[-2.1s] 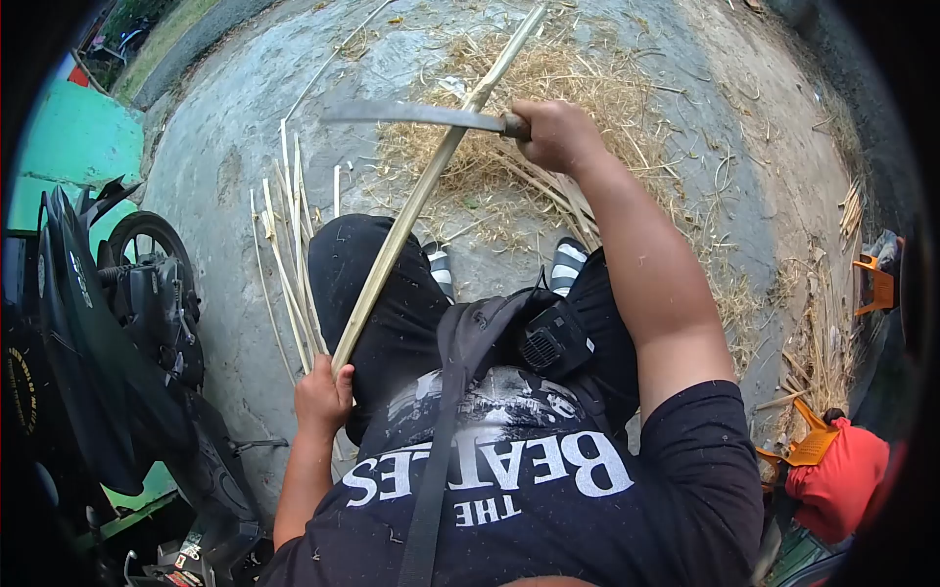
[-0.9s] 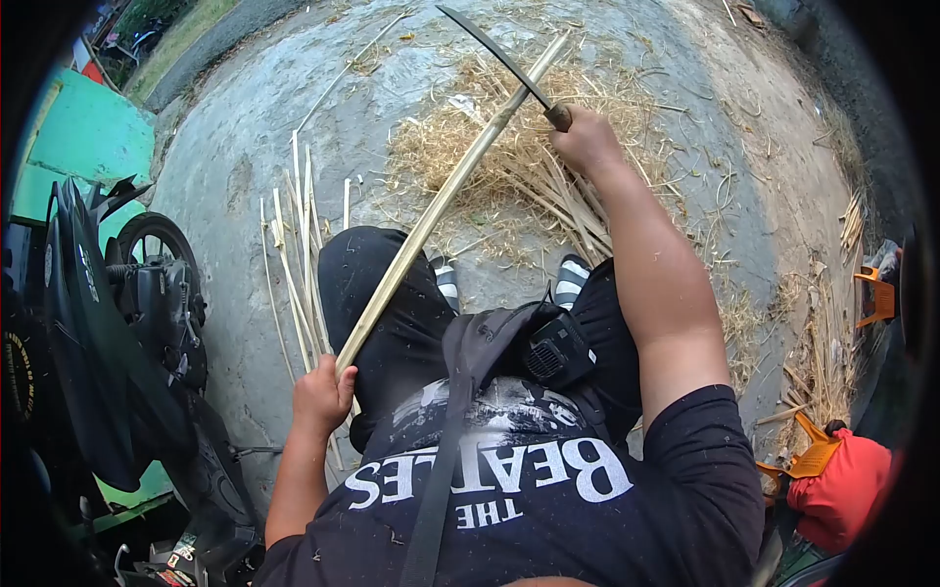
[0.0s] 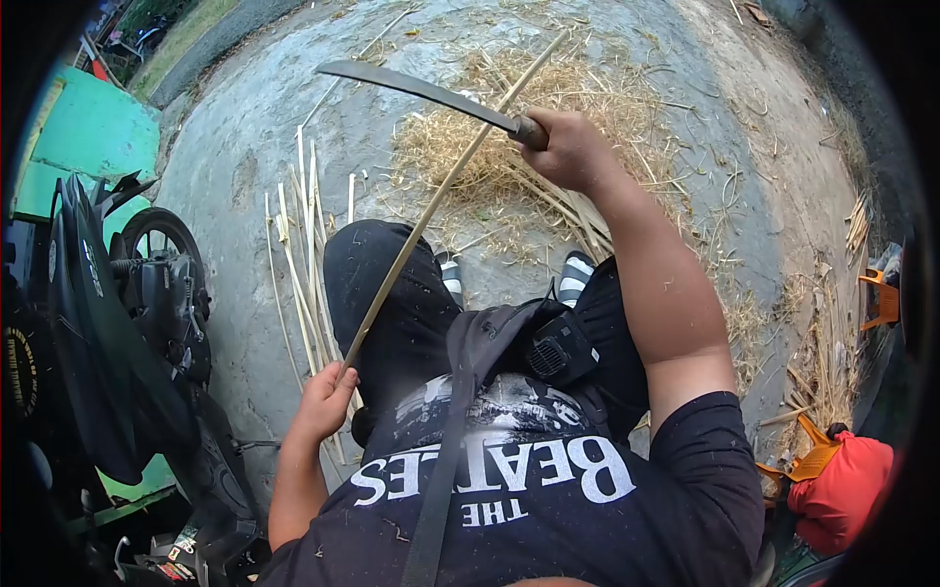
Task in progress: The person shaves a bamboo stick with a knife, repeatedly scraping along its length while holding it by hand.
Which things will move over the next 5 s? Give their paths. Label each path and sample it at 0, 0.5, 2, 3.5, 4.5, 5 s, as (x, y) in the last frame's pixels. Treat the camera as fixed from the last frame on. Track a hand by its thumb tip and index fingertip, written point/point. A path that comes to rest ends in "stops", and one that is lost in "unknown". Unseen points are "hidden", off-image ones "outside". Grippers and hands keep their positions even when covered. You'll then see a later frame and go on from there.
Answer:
long knife with wooden handle: (441, 95) (426, 136) (420, 173) (402, 154) (412, 133) (429, 150)
long flat bamboo strip: (444, 189) (431, 177) (446, 187) (416, 175) (419, 165) (428, 190)
left hand: (353, 368)/(353, 386) (356, 363)/(352, 381) (361, 360)/(351, 378) (355, 348)/(349, 368) stops
right hand: (523, 144)/(531, 138) (507, 163)/(510, 154) (513, 169)/(510, 161) (483, 175)/(489, 169) (495, 167)/(500, 155) (504, 182)/(504, 171)

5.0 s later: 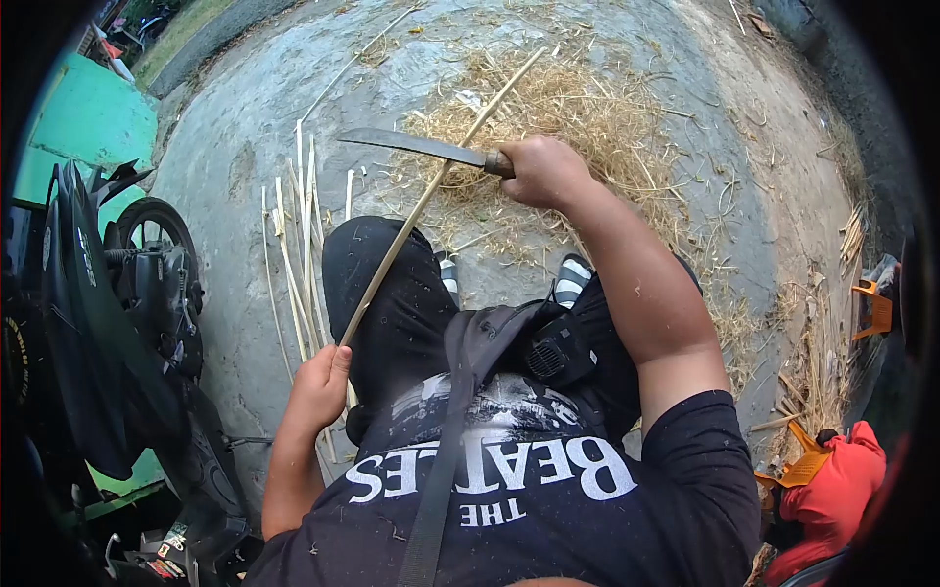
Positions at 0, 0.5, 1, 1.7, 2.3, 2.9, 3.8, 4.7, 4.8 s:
long knife with wooden handle: (435, 148) (410, 149) (396, 173) (420, 130) (412, 148) (440, 105) (410, 187) (520, 63) (499, 71)
long flat bamboo strip: (432, 188) (441, 173) (439, 167) (426, 167) (432, 176) (433, 171) (446, 167) stops
left hand: (347, 346)/(337, 372) (361, 338)/(348, 360) (360, 336)/(349, 357) stops
right hand: (508, 182)/(508, 171) (499, 187)/(495, 176) (490, 195)/(489, 184) (497, 172)/(498, 164) (500, 181)/(496, 171) (509, 157)/(508, 153) (505, 174)/(503, 166) (565, 129)/(571, 117) (562, 138)/(566, 122)

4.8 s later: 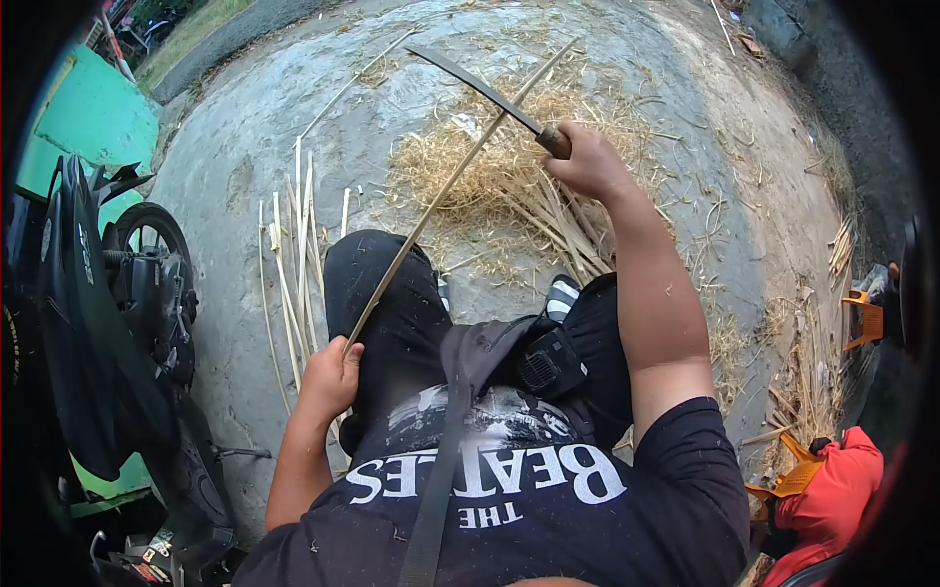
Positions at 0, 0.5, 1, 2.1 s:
long knife with wooden handle: (495, 97) (439, 174) (397, 185) (404, 178)
long flat bamboo strip: (445, 188) (449, 177) (428, 181) (426, 178)
right hand: (552, 160)/(556, 145) (525, 190)/(534, 174) (483, 205)/(487, 197) (489, 193)/(492, 187)

